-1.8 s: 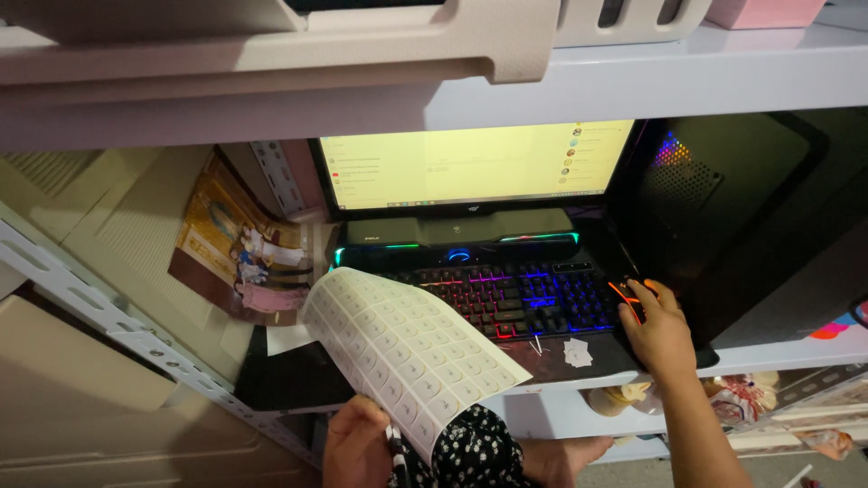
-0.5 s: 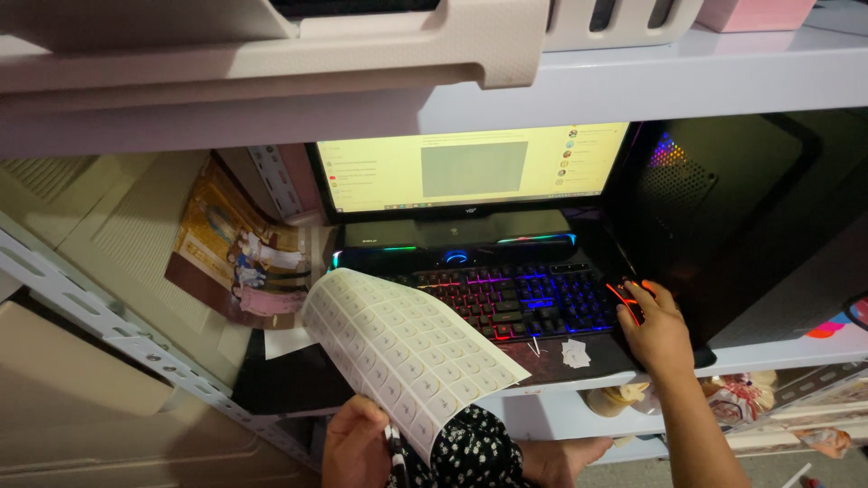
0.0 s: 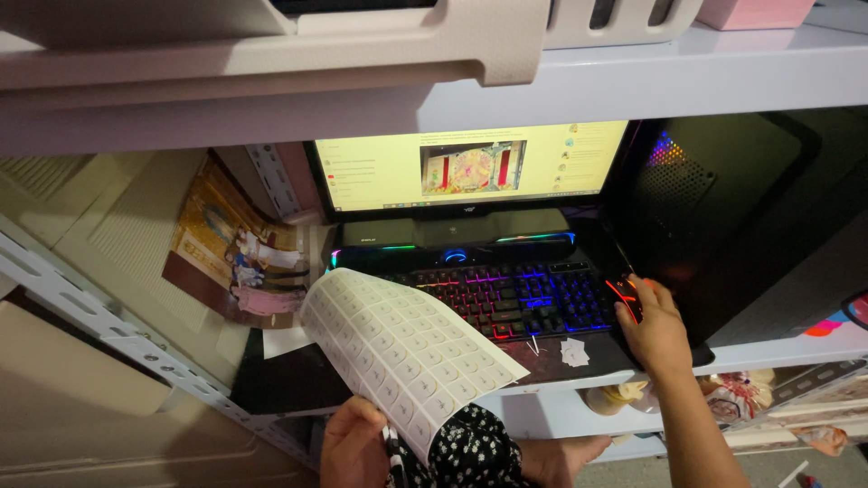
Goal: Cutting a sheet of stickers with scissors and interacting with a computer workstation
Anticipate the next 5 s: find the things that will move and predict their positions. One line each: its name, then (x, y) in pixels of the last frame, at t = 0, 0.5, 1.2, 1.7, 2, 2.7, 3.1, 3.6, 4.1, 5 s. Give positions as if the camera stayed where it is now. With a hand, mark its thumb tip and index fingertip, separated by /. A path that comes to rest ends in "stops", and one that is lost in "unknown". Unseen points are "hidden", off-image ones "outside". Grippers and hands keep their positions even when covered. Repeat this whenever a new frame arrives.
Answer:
white sticker sheet: (403, 352) (404, 352) (406, 354) (407, 353) (408, 352) (388, 355) (451, 354) (440, 343) (421, 336) (413, 312)
black and white scissors: (393, 445) (395, 446) (397, 447) (398, 447) (399, 447) (392, 459) (420, 471) (437, 470) (476, 485) (476, 480)
left hand: (380, 418)/(374, 422) (382, 419)/(378, 420) (384, 419)/(381, 424) (385, 420)/(382, 422) (385, 419)/(383, 420) (380, 421)/(369, 424) (422, 422)/(418, 432) (442, 413)/(446, 412) (412, 391)/(409, 375) (430, 413)/(427, 377)
right hand: (620, 307)/(634, 276) (618, 309)/(629, 279) (619, 309)/(630, 280) (618, 309)/(627, 280) (618, 309)/(627, 280) (619, 307)/(630, 280) (583, 373)/(586, 350) outside/(418, 453) outside outside

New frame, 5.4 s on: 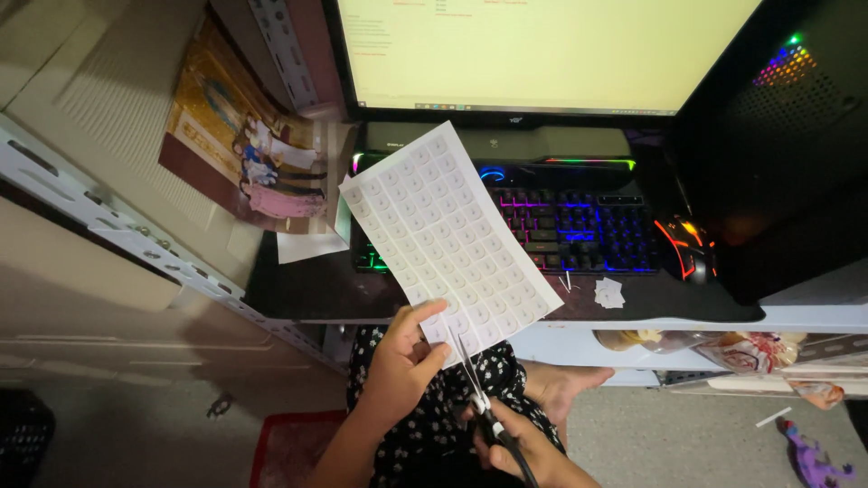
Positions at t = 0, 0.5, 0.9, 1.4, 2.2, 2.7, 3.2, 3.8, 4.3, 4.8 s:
white sticker sheet: (448, 241) (449, 240) (453, 242) (458, 242) (460, 245) (457, 244) (458, 251) (464, 264) (472, 271) (477, 275)
left hand: (447, 346)/(446, 306) (452, 351)/(444, 308) (454, 356)/(445, 310) (456, 358)/(448, 311) (458, 360)/(450, 312) (441, 335)/(439, 307) (448, 345)/(439, 306) (451, 354)/(439, 308) (457, 364)/(439, 310) (445, 336)/(440, 302)
right hand: (494, 451)/(461, 418) (503, 440)/(471, 417) (504, 442)/(476, 420) (502, 441)/(476, 424) (499, 438)/(476, 423) (496, 437)/(477, 427) (492, 437)/(472, 419) (488, 431)/(469, 420) (487, 430)/(466, 418) (486, 424)/(474, 426)

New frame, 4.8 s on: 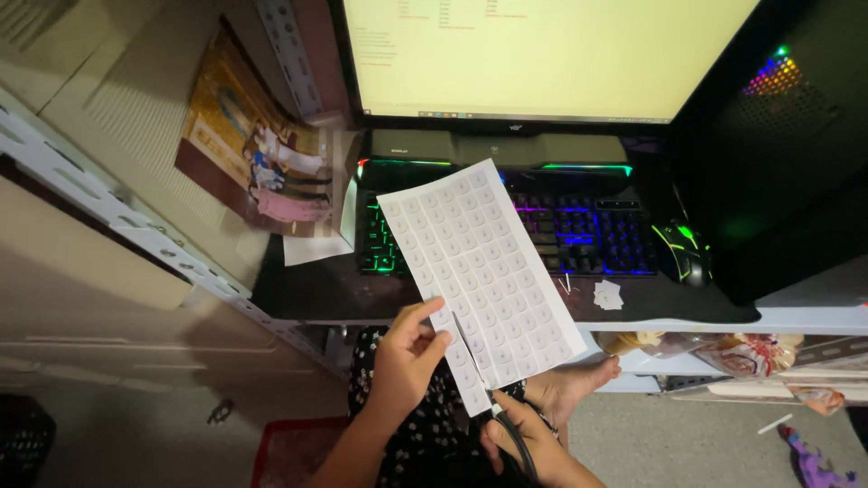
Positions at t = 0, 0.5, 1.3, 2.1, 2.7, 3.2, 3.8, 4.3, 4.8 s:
white sticker sheet: (479, 277) (478, 281) (484, 298) (485, 299) (488, 301) (490, 302) stops
black and white scissors: (490, 397) (485, 393) (485, 389) (482, 387) (478, 387) (480, 386) (481, 385) (471, 378) (469, 375)
left hand: (447, 336)/(443, 303) (446, 340)/(440, 305) (452, 357)/(444, 314) (454, 361)/(443, 315) (443, 335)/(436, 302) (448, 344)/(439, 305) (453, 357)/(445, 316) (441, 337)/(433, 303) (444, 335)/(439, 302)
right hand: (488, 423)/(475, 425) (483, 426)/(480, 431) (501, 421)/(472, 395) (480, 416)/(461, 390) (486, 422)/(465, 384) (478, 414)/(456, 375) (474, 403)/(452, 367) (481, 419)/(452, 389) (477, 415)/(447, 385)

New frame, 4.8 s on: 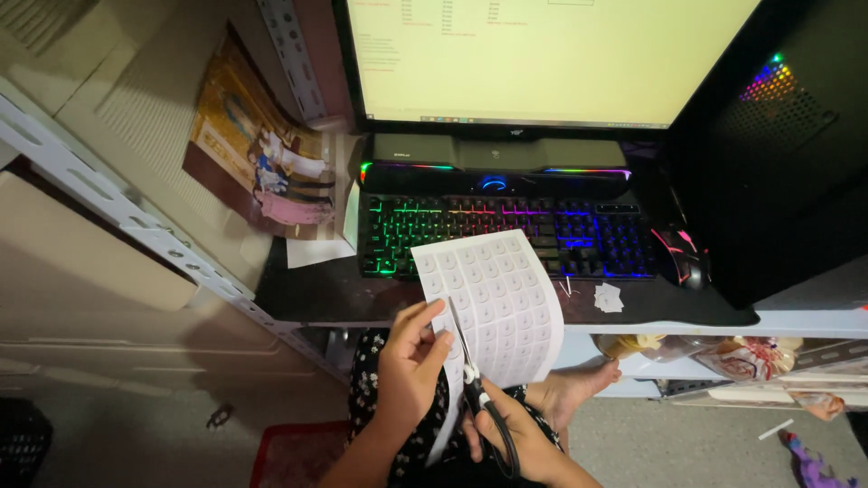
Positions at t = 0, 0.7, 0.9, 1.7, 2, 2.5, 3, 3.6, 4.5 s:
white sticker sheet: (495, 308) (494, 307) (492, 302) (503, 303) (500, 306) (496, 319) (494, 329) (498, 331) (506, 332)
black and white scissors: (472, 375) (470, 376) (470, 376) (478, 372) (475, 370) (467, 391) (474, 403) (472, 394) (474, 386)
left hand: (447, 336)/(443, 303) (447, 339)/(438, 306) (444, 340)/(436, 307) (457, 357)/(449, 321) (456, 359)/(448, 321) (426, 315)/(465, 314) (428, 327)/(476, 315) (438, 331)/(482, 306) (445, 338)/(485, 313)
right hand: (480, 415)/(450, 386) (475, 418)/(451, 405) (478, 417)/(458, 409) (474, 402)/(454, 373) (469, 404)/(451, 379) (482, 443)/(486, 395) (489, 454)/(476, 404) (487, 438)/(475, 394) (477, 439)/(465, 392)

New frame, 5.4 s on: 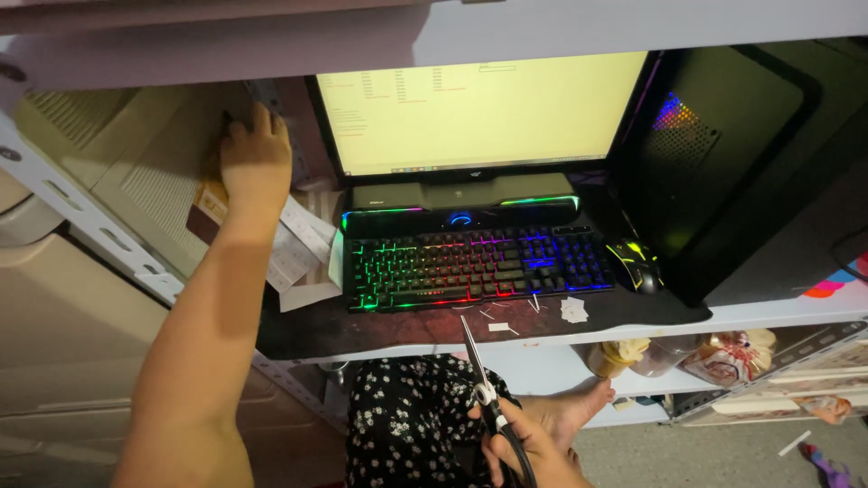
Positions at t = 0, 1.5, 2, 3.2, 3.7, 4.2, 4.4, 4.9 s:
white sticker sheet: (293, 241) (265, 205) stops
black and white scissors: (486, 394) (542, 333) (546, 336) (540, 395) (530, 403) (519, 409) (518, 405) (515, 401)
narrow white sticker strip: hidden (485, 366) (448, 343) (435, 347) (456, 358) (446, 364) stops
left hand: (274, 135)/(273, 121) (491, 395)/(453, 305) (432, 337)/(382, 300) (493, 334)/(502, 331) (496, 345)/(498, 350) (488, 345)/(489, 355) stops
right hand: (498, 434)/(476, 404) (498, 368)/(517, 337) (517, 381)/(520, 349) (546, 457)/(513, 394) (555, 460)/(499, 410) (610, 378)/(494, 421) (618, 369)/(494, 414) (614, 372)/(491, 416)

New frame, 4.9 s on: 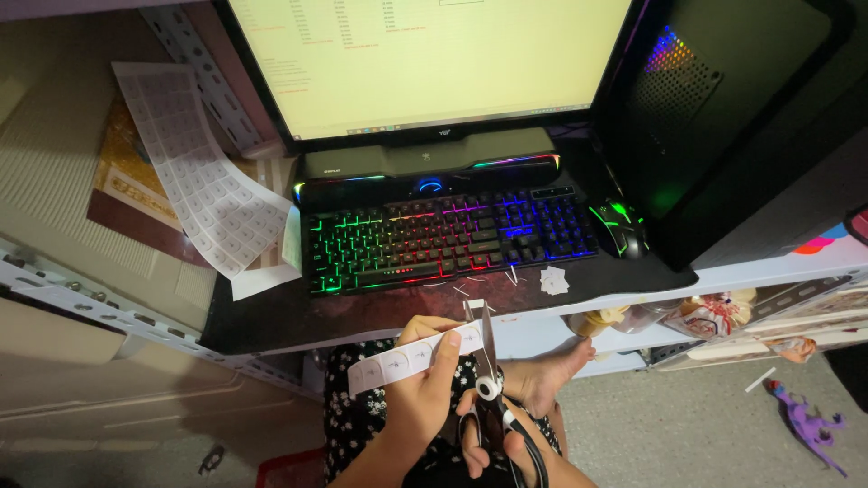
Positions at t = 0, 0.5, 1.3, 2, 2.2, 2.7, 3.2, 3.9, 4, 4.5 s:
narrow white sticker strip: (407, 361) (408, 359) (406, 359) (408, 360) (408, 361) (407, 360) (406, 360) (404, 358) (403, 358) (397, 342)
left hand: (452, 335)/(452, 347) (452, 334)/(454, 345) (450, 336)/(451, 344) (449, 336)/(453, 341) (451, 337)/(454, 341) (450, 336)/(453, 343) (451, 335)/(454, 342) (449, 334)/(452, 341) (448, 333)/(451, 339) (440, 326)/(442, 324)
right hand: (595, 349)/(462, 408) (586, 365)/(465, 408) (577, 373)/(463, 407) (566, 382)/(464, 410) (599, 341)/(461, 410) (598, 345)/(464, 410) (509, 435)/(462, 409) (606, 348)/(461, 413) (600, 357)/(462, 413) (597, 354)/(457, 402)

